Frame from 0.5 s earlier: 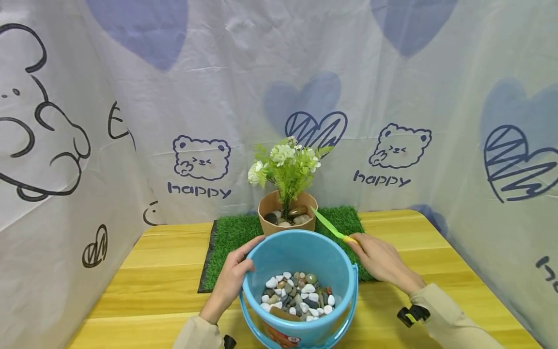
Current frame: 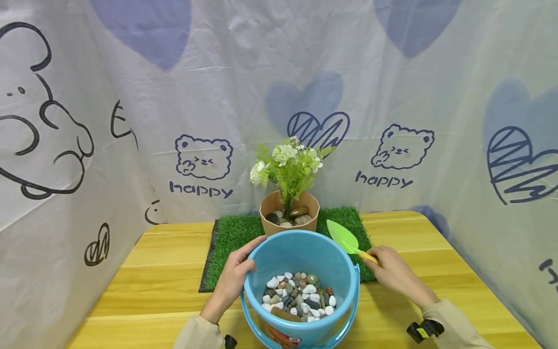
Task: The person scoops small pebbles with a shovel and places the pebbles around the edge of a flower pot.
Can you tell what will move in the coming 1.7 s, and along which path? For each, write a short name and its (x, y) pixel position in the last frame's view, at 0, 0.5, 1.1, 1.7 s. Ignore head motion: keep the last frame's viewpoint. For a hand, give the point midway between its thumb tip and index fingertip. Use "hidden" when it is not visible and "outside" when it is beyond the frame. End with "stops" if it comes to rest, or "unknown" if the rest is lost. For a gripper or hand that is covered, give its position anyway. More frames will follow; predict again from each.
green toy shovel with yellow handle: (356, 250) (370, 265) (377, 279) hidden
right hand: (358, 255) (372, 273) (377, 287) unknown

